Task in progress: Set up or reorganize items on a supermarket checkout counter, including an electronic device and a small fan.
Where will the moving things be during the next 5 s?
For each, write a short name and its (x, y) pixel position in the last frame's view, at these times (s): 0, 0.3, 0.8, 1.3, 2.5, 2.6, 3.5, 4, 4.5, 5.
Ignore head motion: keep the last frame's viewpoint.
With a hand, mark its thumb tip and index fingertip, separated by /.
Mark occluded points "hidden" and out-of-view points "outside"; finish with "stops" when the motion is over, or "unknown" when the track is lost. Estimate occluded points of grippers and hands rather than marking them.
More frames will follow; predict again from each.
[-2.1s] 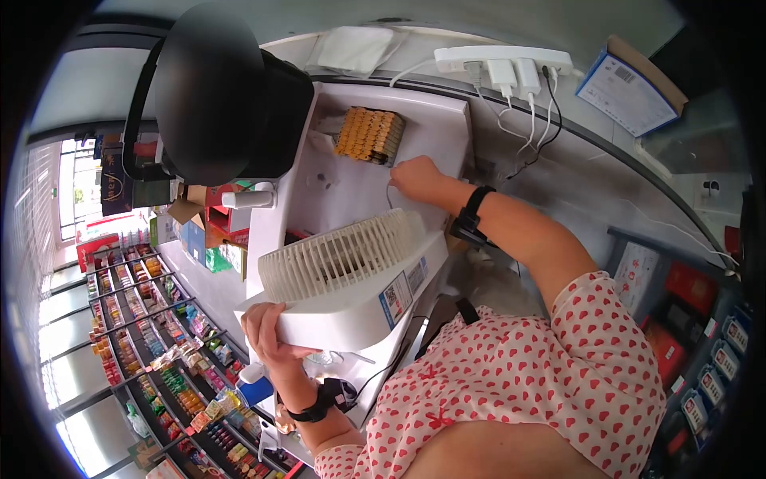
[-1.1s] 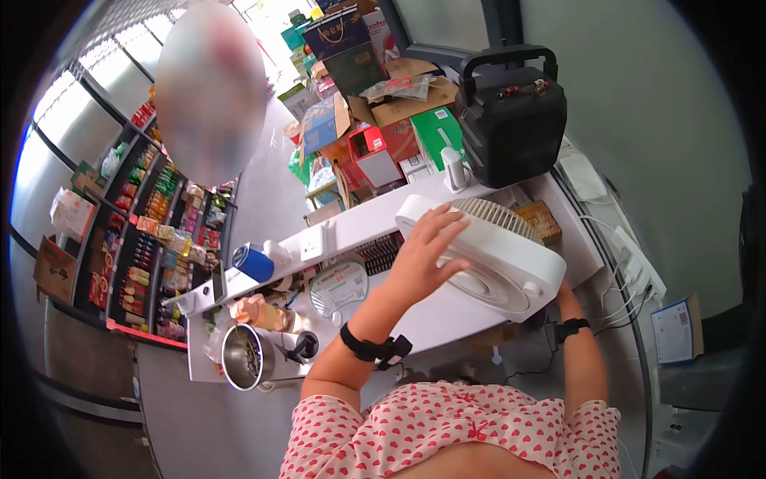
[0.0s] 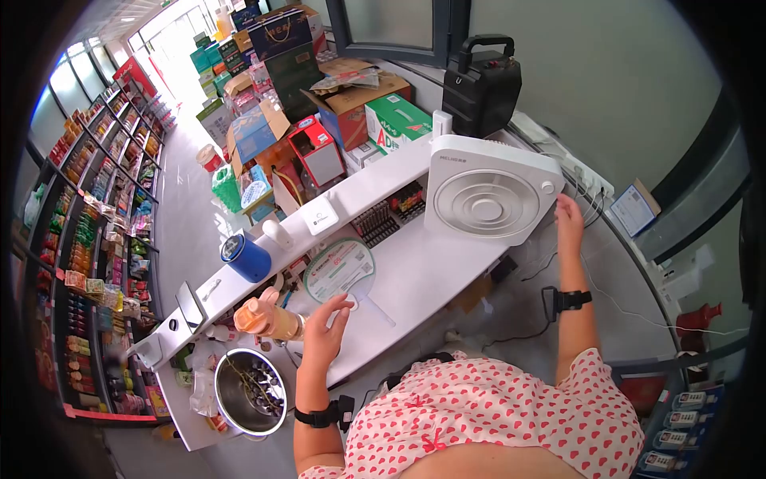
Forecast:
black portable speaker: (482, 93) (482, 93) (480, 91) (484, 88) (572, 330) (565, 331) (519, 316) (514, 304) (508, 294) (509, 293)
left hand: (347, 311)/(345, 296) (352, 308)/(351, 294) (375, 276)/(370, 263) (384, 281)/(378, 270) (478, 316)/(480, 309) (484, 319)/(486, 314) (493, 325)/(490, 323) (489, 320)/(488, 317) (491, 317)/(489, 314) (508, 305)/(507, 301)
right hand: (558, 205)/(557, 194) (531, 109)/(526, 93) (498, 43)/(482, 27) (501, 39)/(491, 29) (594, 321)/(599, 309) (583, 326)/(588, 316) (530, 314)/(532, 309) (521, 302)/(525, 295) (517, 292)/(518, 285) (504, 324)/(503, 321)

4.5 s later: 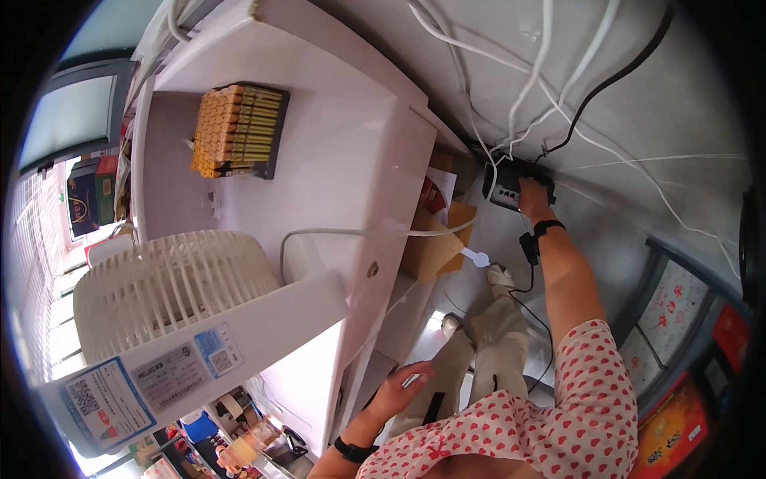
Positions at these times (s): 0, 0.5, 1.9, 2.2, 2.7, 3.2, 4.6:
white electric box fan: (189, 335) (189, 335) (180, 346) (184, 301) (176, 315) (178, 313) (171, 319)
left hand: (426, 379)/(430, 363) (400, 424)/(406, 404) (271, 478)/(273, 472) (241, 469)/(243, 462) (179, 432)/(172, 416) (186, 409)/(179, 395) (278, 419)/(273, 416)
right hand: (523, 196)/(520, 180) (506, 297)/(507, 285) (124, 466)/(102, 451) (107, 434)/(74, 400) (106, 427)/(77, 398) (96, 409)/(70, 379) (292, 414)/(288, 405)

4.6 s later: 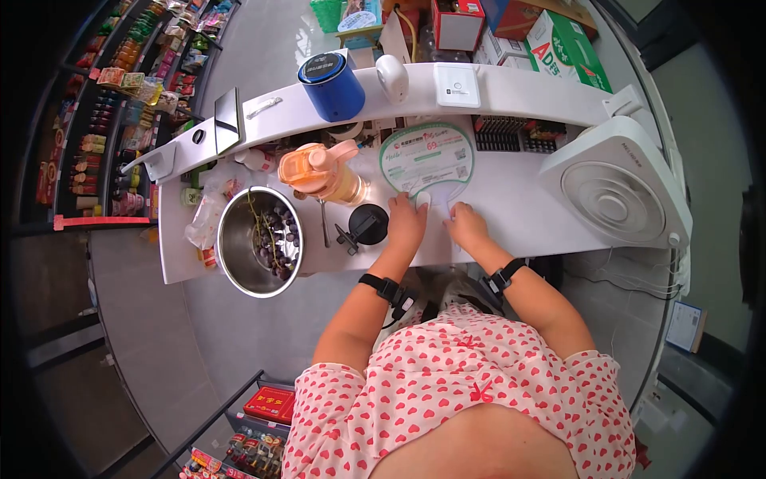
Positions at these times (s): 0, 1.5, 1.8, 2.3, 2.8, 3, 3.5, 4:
green and white paddle hand fan: (426, 160) (509, 188) (509, 188) (451, 171) (436, 173) (437, 173) (377, 237) (184, 247)
left hand: (422, 208)/(407, 197) (625, 279)/(624, 263) (586, 248)/(579, 237) (468, 215)/(453, 213) (437, 227)/(422, 224) (439, 227)/(434, 223) (361, 314)/(360, 302) (203, 293)/(201, 285)
right hand: (446, 223)/(455, 215) (705, 268)/(704, 268) (697, 220)/(696, 219) (704, 253)/(707, 246) (548, 251)/(545, 247) (513, 238)/(509, 236) (487, 231)/(482, 229) (461, 221)/(457, 219)

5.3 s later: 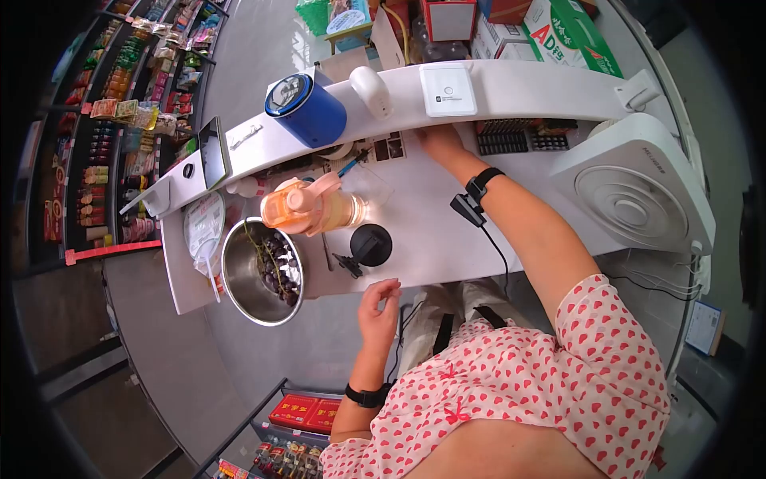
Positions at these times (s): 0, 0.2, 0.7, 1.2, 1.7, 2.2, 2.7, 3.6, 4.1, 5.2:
tray of black lighters: (502, 137) (502, 137) (502, 137) (501, 137) (469, 144) (447, 147) (448, 148) (446, 146) (453, 142) (453, 142)
tray of red and multicolored lighters: (551, 134) (551, 134) (551, 134) (551, 134) (551, 134) (551, 134) (553, 132) (501, 137) stops
left hand: (395, 292)/(394, 283) (402, 282)/(400, 271) (473, 170)/(469, 164) (478, 147)/(471, 146) (445, 156)/(437, 158) (425, 167)/(418, 169) (421, 167)/(418, 170) (422, 168)/(418, 170) (422, 167)/(419, 170) (588, 150)/(578, 130)
right hand: (418, 132)/(420, 116) (407, 148)/(405, 132) (508, 168)/(509, 154) (517, 155)/(523, 141) (488, 159)/(494, 141) (472, 167)/(473, 149) (520, 149)/(531, 138) (473, 153)/(476, 146) (519, 163)/(525, 148) (640, 264)/(656, 248)

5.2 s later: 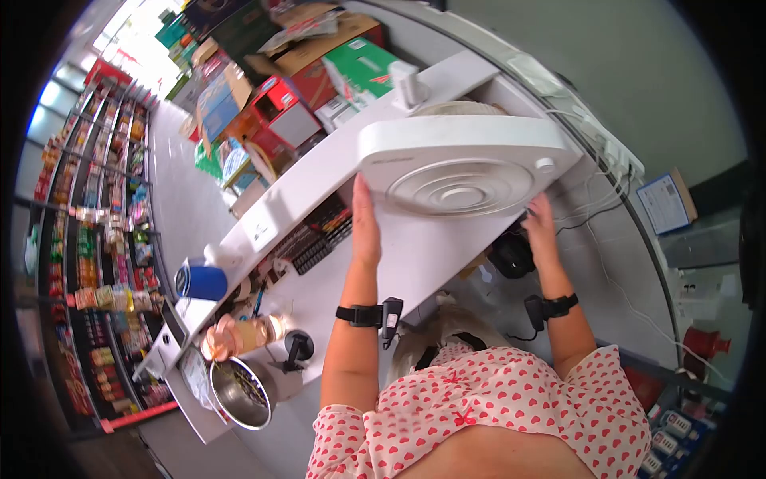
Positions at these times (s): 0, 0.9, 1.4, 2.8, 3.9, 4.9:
white electric box fan: (461, 162) (439, 168) (435, 169) (439, 169) (448, 162) (458, 166)
tray of orange lighters: hidden (504, 128) (500, 127) (537, 169) (555, 169) hidden
left hand: (360, 194)/(361, 177) (336, 200)/(346, 180) (335, 202)/(345, 182) (340, 196)/(350, 179) (347, 194)/(355, 177) (357, 329)/(355, 323)
right hand: (526, 222)/(537, 193) (527, 165)/(522, 161) (499, 156)/(498, 170) (536, 198)/(526, 201) (512, 212)/(517, 189) (399, 261)/(392, 255)

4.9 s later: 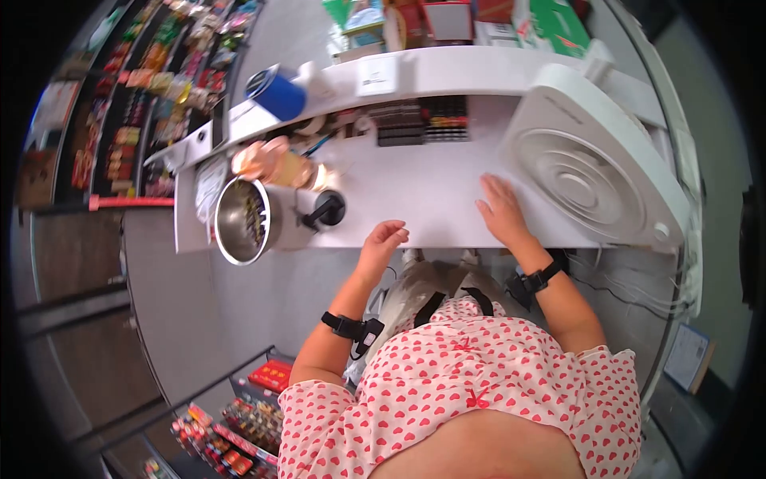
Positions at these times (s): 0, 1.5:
black round-base phone stand: (327, 210) (399, 182)
left hand: (402, 231)/(403, 224) (275, 263)/(281, 257)
right hand: (485, 200)/(482, 189) (392, 188)/(395, 180)

